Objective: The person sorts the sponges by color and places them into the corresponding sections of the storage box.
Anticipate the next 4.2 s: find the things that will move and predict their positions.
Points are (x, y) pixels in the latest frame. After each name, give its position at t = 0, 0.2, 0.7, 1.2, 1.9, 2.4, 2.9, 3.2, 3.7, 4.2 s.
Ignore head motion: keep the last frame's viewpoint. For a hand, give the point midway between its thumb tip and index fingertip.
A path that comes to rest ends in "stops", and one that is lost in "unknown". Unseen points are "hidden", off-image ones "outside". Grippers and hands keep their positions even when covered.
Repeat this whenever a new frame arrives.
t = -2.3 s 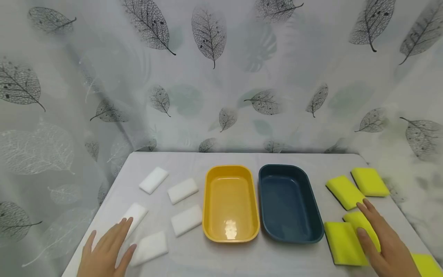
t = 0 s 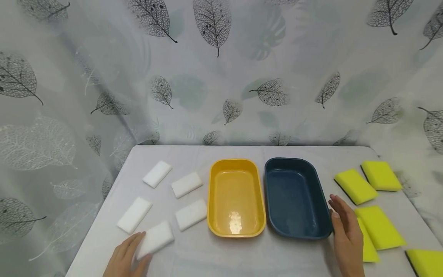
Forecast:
white sponge: (155, 239) (156, 237) (158, 231) (165, 225) (171, 219) (180, 212) (198, 198) (213, 194) (230, 191) (237, 182)
left hand: (149, 246) (150, 242) (150, 236) (160, 229) (166, 224) (173, 218) (192, 203) (207, 199) (225, 194) (233, 182)
right hand: (336, 202) (336, 204) (294, 219) (271, 208) (264, 238) (262, 225) stops

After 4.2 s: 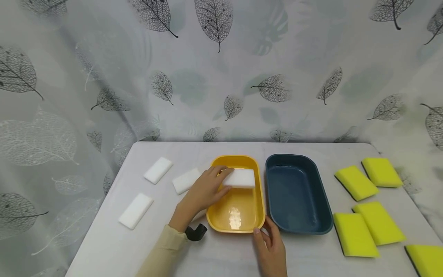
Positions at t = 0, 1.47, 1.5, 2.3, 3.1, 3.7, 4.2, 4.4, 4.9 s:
white sponge: (195, 210) (195, 210) (195, 210) (195, 210) (195, 210) (194, 209) (192, 200) (191, 199) (202, 191)
left hand: (234, 179) (233, 184) (233, 184) (219, 179) (197, 208) (194, 210) (191, 203) (190, 201) (200, 194)

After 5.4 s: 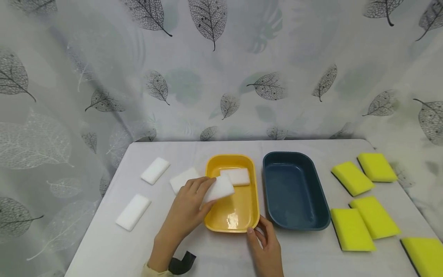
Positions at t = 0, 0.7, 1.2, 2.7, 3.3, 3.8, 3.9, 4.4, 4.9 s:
white sponge: (218, 189) (233, 194) (235, 198) (234, 191) stops
left hand: (217, 191) (232, 196) (234, 199) (227, 186) (205, 176) (193, 178) (192, 179) (188, 181) (190, 183)

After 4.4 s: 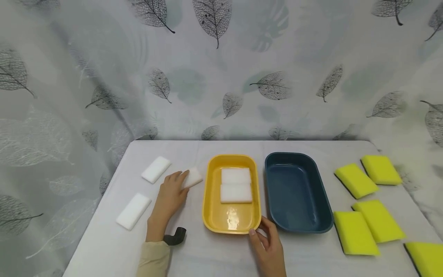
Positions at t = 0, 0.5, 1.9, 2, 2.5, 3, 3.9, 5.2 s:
white sponge: (190, 178) (189, 181) (211, 182) (216, 185) (232, 200) (235, 209) (238, 211) (236, 206)
left hand: (189, 180) (191, 183) (213, 186) (218, 189) (233, 204) (236, 212) (237, 214) (231, 208)

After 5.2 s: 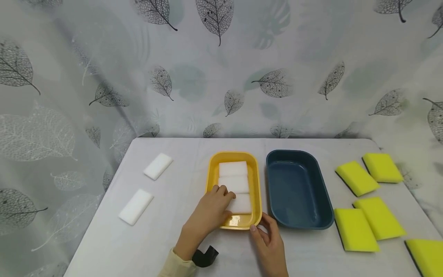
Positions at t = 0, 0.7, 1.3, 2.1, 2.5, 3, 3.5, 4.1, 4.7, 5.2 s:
white sponge: (136, 206) (136, 206) (136, 206) (136, 206) (136, 206) (136, 206) (146, 196) (145, 197) (155, 195) (170, 191)
left hand: (232, 205) (228, 190) (199, 186) (160, 187) (152, 190) (147, 195) (144, 198) (143, 199) (154, 194) (172, 189)

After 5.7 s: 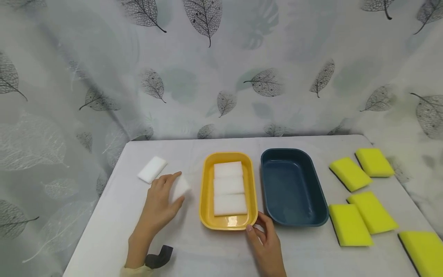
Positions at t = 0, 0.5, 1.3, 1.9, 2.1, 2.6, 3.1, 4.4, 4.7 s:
white sponge: (179, 189) (198, 182) (225, 174) (232, 173) (232, 174) (234, 176) (228, 177) stops
left hand: (183, 186) (203, 180) (230, 173) (238, 173) (238, 175) (239, 177) (229, 169) (152, 165) (151, 170)

